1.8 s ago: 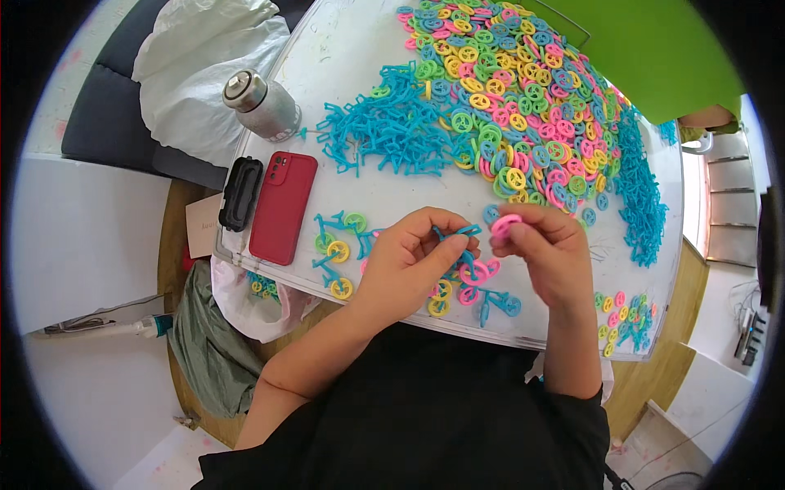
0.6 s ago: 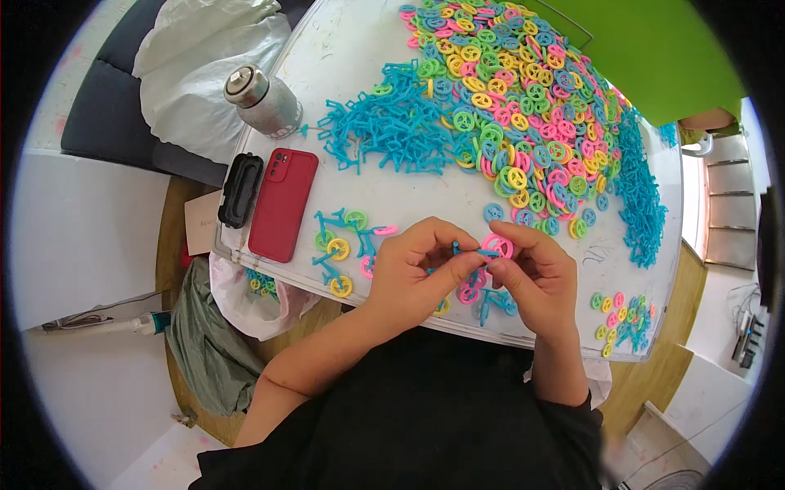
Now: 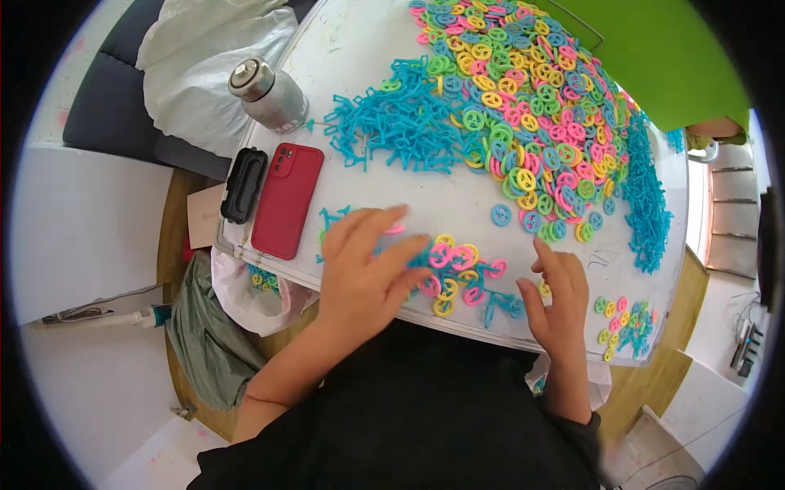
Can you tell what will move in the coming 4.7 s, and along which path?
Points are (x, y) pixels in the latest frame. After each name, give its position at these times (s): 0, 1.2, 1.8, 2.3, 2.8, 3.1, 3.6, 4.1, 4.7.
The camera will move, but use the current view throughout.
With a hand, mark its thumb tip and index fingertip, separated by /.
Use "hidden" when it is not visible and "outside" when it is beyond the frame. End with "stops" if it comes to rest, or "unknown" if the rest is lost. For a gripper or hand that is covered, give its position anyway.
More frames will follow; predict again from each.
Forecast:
bunch of assembled toy bicycles: (442, 272) (434, 259) (219, 291) hidden hidden hidden hidden hidden hidden
white plastic bag of toys: (260, 294) (260, 294) (260, 294) (258, 274) (270, 283) (262, 304) (282, 316) (281, 314) (291, 298)
left hand: (418, 273)/(417, 238) (442, 290)/(455, 258) (246, 301)/(216, 279) (227, 277)/(214, 274) (236, 289)/(236, 294) (211, 339)/(212, 337) (244, 307)/(224, 297) (248, 273)/(245, 266) (270, 351)/(288, 342)
right hand: (521, 285)/(536, 237) (450, 285)/(450, 229) (239, 312)/(208, 271) (346, 369)/(327, 345) (286, 273)/(309, 237) (329, 257)/(339, 244) (319, 268)/(340, 260) (324, 269)/(327, 262) (316, 231)/(331, 225)

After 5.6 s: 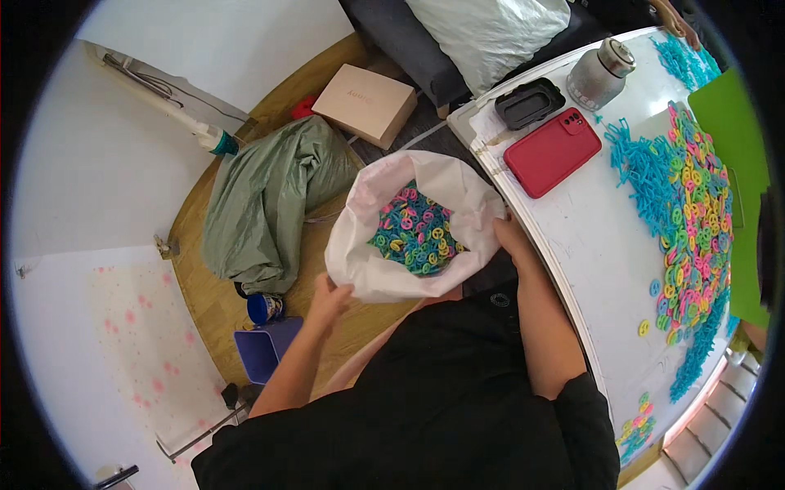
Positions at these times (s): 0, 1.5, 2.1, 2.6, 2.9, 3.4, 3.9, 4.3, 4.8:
white plastic bag of toys: (413, 228) (405, 205) (423, 198) stops
yellow toy wheel: (643, 327) (643, 327) (643, 327) (635, 323) (637, 319) (633, 325) (667, 318) (655, 315) (666, 319)
blue toy bicycle frame: hidden hidden hidden hidden hidden (660, 264) (655, 294) (653, 309) (647, 312)
left hand: (342, 276)/(331, 265) (386, 276)/(396, 265) (650, 227)/(671, 196) (632, 242)/(650, 223) (639, 237)/(653, 227) (650, 260)/(659, 255) (658, 286)/(655, 300) (654, 313)/(668, 294) (650, 312)/(652, 304)
right hand: (486, 220)/(495, 200) (457, 322)/(452, 285) (630, 366)/(638, 356) (626, 332)/(642, 320) (629, 327)/(644, 312) (628, 332)/(639, 324) (663, 323)/(671, 313) (652, 320)/(654, 311) (669, 320)/(663, 313)

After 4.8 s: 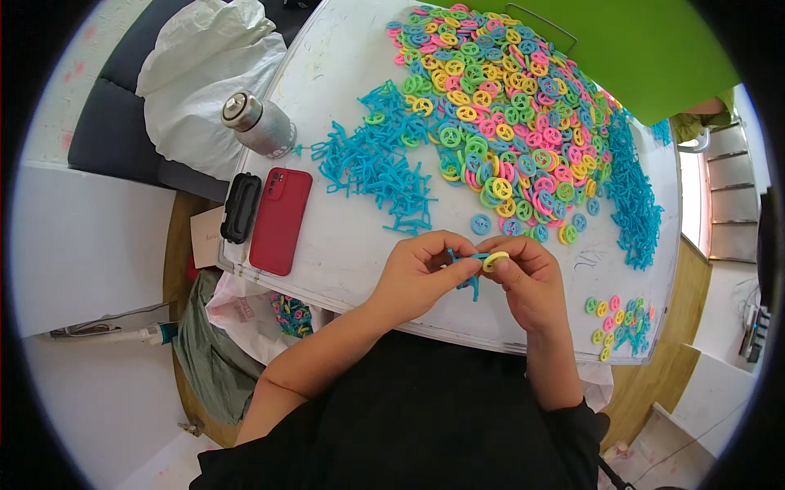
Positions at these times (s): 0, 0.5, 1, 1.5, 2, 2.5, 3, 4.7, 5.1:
yellow toy wheel: (495, 261) (494, 252) (484, 268) (463, 277) (475, 282) (466, 283) (505, 295) (523, 310) (521, 311)
blue toy bicycle frame: (470, 269) (473, 267) (474, 278) (453, 287) (467, 286) (462, 289) (495, 299) (508, 314) (504, 315)
left hand: (472, 267)/(473, 254) (473, 270)/(470, 261) (462, 281)/(463, 274) (445, 286)/(445, 276) (459, 290)/(460, 279) (454, 291)/(453, 280) (486, 291)/(488, 282) (502, 313)/(505, 305) (501, 314)/(504, 304)
right hand: (501, 259)/(494, 253) (499, 249)/(492, 241) (487, 269)/(481, 249) (476, 284)/(469, 263) (481, 302)/(487, 268) (482, 311)/(489, 270) (601, 350)/(613, 342) (524, 318)/(523, 295) (515, 323)/(522, 293)

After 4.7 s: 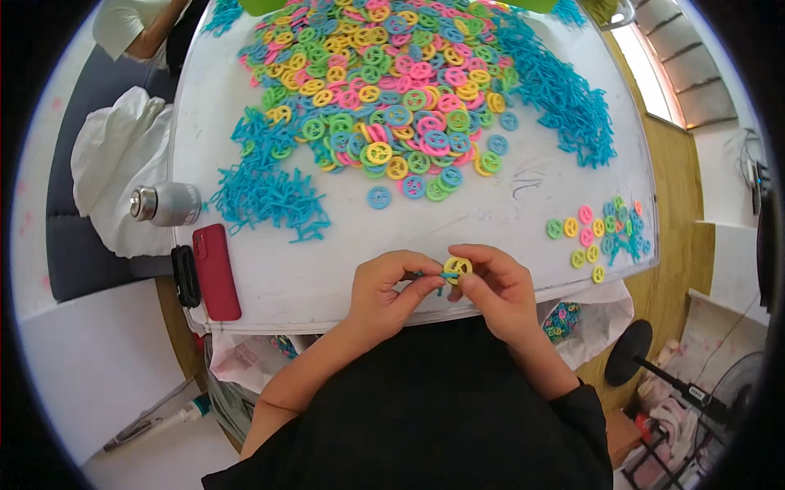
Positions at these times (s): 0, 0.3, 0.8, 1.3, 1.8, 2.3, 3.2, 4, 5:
yellow toy wheel: (457, 269) (456, 271) (432, 269) (446, 304) (425, 302) (424, 295) (389, 294) (398, 299) hidden
blue toy bicycle frame: (444, 279) (440, 281) (416, 287) (450, 281) (441, 273) (438, 260) (384, 263) (400, 267) hidden
yellow toy wheel: (599, 274) (599, 274) (599, 274) (599, 274) (596, 273) (483, 263) (419, 249) (421, 257) hidden
left hand: (437, 280)/(436, 271) (437, 281)/(435, 270) (411, 270)/(407, 262) (448, 270)/(436, 234) (440, 285)/(446, 270) (426, 271)/(433, 252) (397, 269)/(369, 230) (410, 279)/(389, 246) (318, 326)/(307, 307)
right hand: (462, 277)/(452, 252) (455, 286)/(450, 251) (443, 281)/(445, 242) (455, 294)/(458, 287) (599, 275)/(613, 264) (491, 268)/(485, 260) (428, 251)/(410, 229) (435, 266)/(411, 242) (349, 242)/(341, 232)

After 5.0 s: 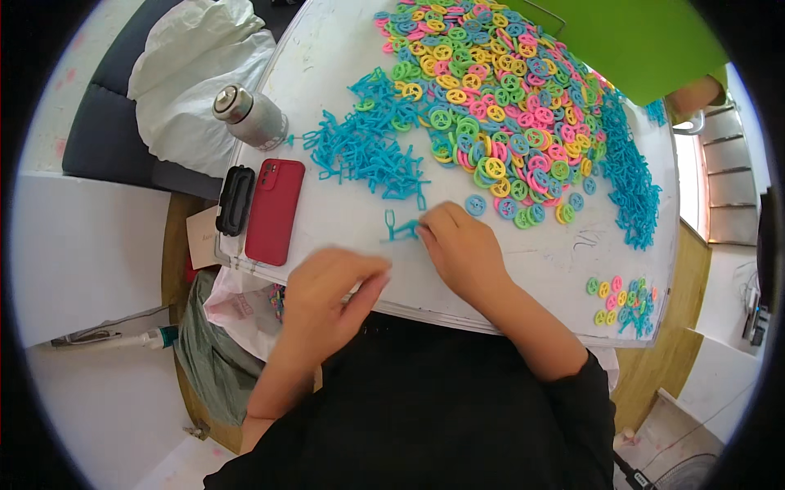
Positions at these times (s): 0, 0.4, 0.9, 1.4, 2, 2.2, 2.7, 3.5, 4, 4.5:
blue toy bicycle frame: (402, 228) (450, 300) (451, 261) (460, 253) (454, 267) (452, 270) (453, 273) (445, 268) (452, 258) (459, 258)
blue toy wheel: (507, 208) (507, 208) (506, 208) (476, 256) (474, 263) (474, 267) (475, 271) (456, 271) (469, 267) (460, 267)
blue toy wheel: (475, 205) (475, 205) (475, 205) (475, 205) (475, 205) (475, 205) (475, 205) (475, 205) (477, 241) (471, 250)
left hand: (387, 300)/(384, 278) (458, 314)/(464, 292) (456, 276)/(460, 255) (454, 270)/(458, 253) (461, 281)/(463, 249) (461, 285)/(459, 255) (459, 290)/(457, 261) (428, 270)/(440, 261) (442, 261)/(447, 248) (453, 269)/(454, 256)
right hand: (432, 233)/(431, 221) (474, 303)/(474, 295) (514, 224)/(516, 206) (481, 253)/(480, 253) (481, 269)/(476, 243) (481, 282)/(473, 250) (475, 292)/(469, 258) (483, 223)/(484, 199) (477, 244)/(476, 232) (471, 246)/(470, 246)

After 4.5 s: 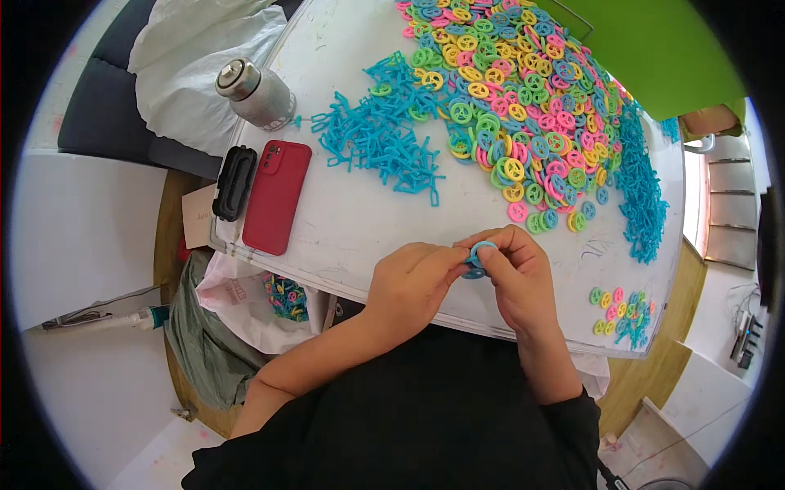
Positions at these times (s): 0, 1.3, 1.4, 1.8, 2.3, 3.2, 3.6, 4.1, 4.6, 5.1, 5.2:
blue toy bicycle frame: (470, 261) (392, 305) (288, 307) hidden hidden hidden hidden hidden hidden hidden hidden
blue toy wheel: (472, 272) (379, 316) (277, 326) hidden hidden hidden hidden hidden hidden hidden hidden
blue toy wheel: (483, 254) (404, 299) (299, 303) hidden hidden hidden hidden hidden hidden hidden hidden
yellow toy wheel: hidden hidden hidden hidden (520, 238) (505, 273) (490, 263) (494, 258) (488, 262) (480, 263) (485, 268)
blue toy bicycle frame: hidden hidden hidden hidden hidden (453, 269) (468, 268) (481, 273) (472, 279) (461, 278) (464, 275)
left hand: (462, 271)/(465, 258) (376, 300)/(371, 292) (286, 306)/(283, 299) (277, 308)/(266, 295) (431, 208)/(443, 192) (470, 270)/(471, 262) (461, 263)/(468, 245) (471, 271)/(473, 260) (468, 271)/(464, 266) (463, 267)/(458, 259) (466, 268)/(460, 260)
right hand: (483, 249)/(481, 249) (482, 282)/(483, 233) (505, 260)/(509, 216) (498, 202)/(499, 169) (506, 248)/(512, 220) (506, 277)/(504, 262) (492, 269)/(489, 257) (494, 253)/(494, 254) (489, 269)/(492, 237) (479, 275)/(481, 245) (481, 280)/(477, 246)

